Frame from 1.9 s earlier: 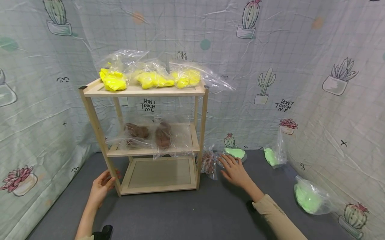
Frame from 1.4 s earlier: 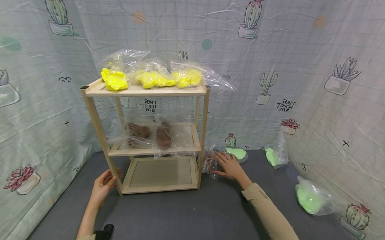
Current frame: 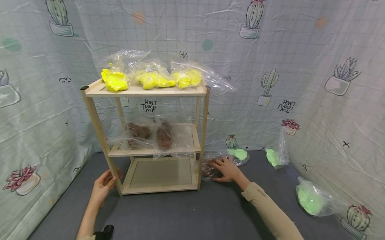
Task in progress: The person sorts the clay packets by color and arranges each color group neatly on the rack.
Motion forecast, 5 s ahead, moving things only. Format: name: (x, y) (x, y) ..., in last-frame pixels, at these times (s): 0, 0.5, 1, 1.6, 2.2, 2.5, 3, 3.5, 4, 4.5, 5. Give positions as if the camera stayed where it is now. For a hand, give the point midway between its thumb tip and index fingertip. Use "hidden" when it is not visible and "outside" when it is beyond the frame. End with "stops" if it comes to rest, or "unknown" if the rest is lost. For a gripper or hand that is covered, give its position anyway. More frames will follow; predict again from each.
bag of brown clay: (210, 167) (211, 167) (212, 171) (214, 177) (217, 181) (218, 181) (222, 177) (226, 174) (227, 173) (227, 167) (221, 158)
right hand: (209, 172) (213, 173) (213, 174) (215, 179) (221, 182) (222, 182) (226, 179) (232, 178) (235, 178) (236, 173) (231, 164)

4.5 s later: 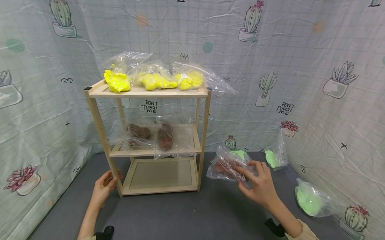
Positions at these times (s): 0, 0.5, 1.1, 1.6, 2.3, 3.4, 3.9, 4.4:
bag of brown clay: (227, 168) (222, 158) (196, 141) (178, 127) (183, 127) (184, 130) (184, 132) (184, 133)
right hand: (236, 174) (232, 165) (204, 155) (181, 137) (179, 129) (173, 143) (181, 151) (208, 166)

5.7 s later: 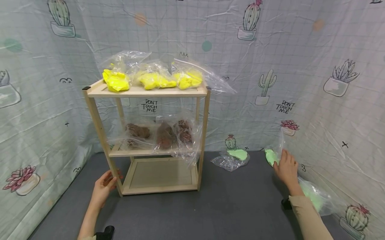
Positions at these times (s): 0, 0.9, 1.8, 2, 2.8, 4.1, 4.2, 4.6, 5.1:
bag of green clay: (273, 157) (273, 157) (277, 163) (276, 164) (276, 165) (253, 167) (250, 169) (238, 178) (217, 197)
right hand: (279, 156) (277, 159) (275, 169) (273, 171) (271, 170) (252, 175) (249, 176) (241, 189) (223, 206)

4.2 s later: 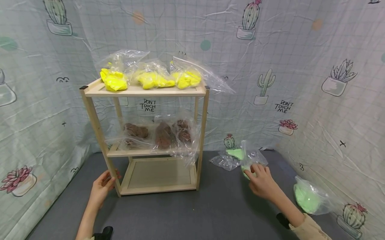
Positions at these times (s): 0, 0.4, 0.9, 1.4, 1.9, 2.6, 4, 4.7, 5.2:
bag of green clay: (249, 169) (238, 178) (216, 197) (195, 200) (174, 183) (169, 175) (169, 177) (152, 175) (142, 174)
right hand: (248, 176) (240, 188) (223, 206) (200, 204) (175, 187) (172, 176) (172, 181) (155, 186) (143, 187)

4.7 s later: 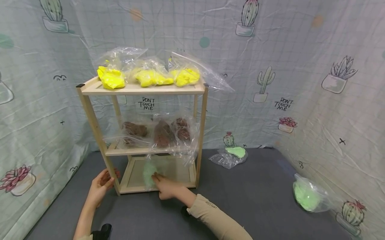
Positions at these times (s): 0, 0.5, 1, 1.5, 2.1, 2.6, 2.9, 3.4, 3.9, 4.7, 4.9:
bag of green clay: (151, 173) (141, 172) stops
right hand: (155, 184) (143, 186) (141, 184) (150, 184) (184, 193) (216, 183) (233, 168) (241, 157) (238, 153) (234, 163) (233, 165)

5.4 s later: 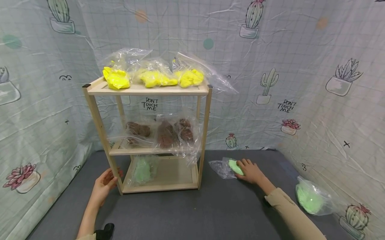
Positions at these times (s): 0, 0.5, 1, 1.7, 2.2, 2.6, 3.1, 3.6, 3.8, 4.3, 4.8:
bag of green clay: (233, 167) (235, 169) (236, 175) (229, 184) (207, 184) (197, 182) (189, 174) (177, 166) (175, 163) (167, 162) (166, 167)
right hand: (235, 171) (239, 174) (240, 181) (233, 191) (206, 192) (198, 190) (189, 187) (171, 173) (167, 165) (158, 168) (159, 177)

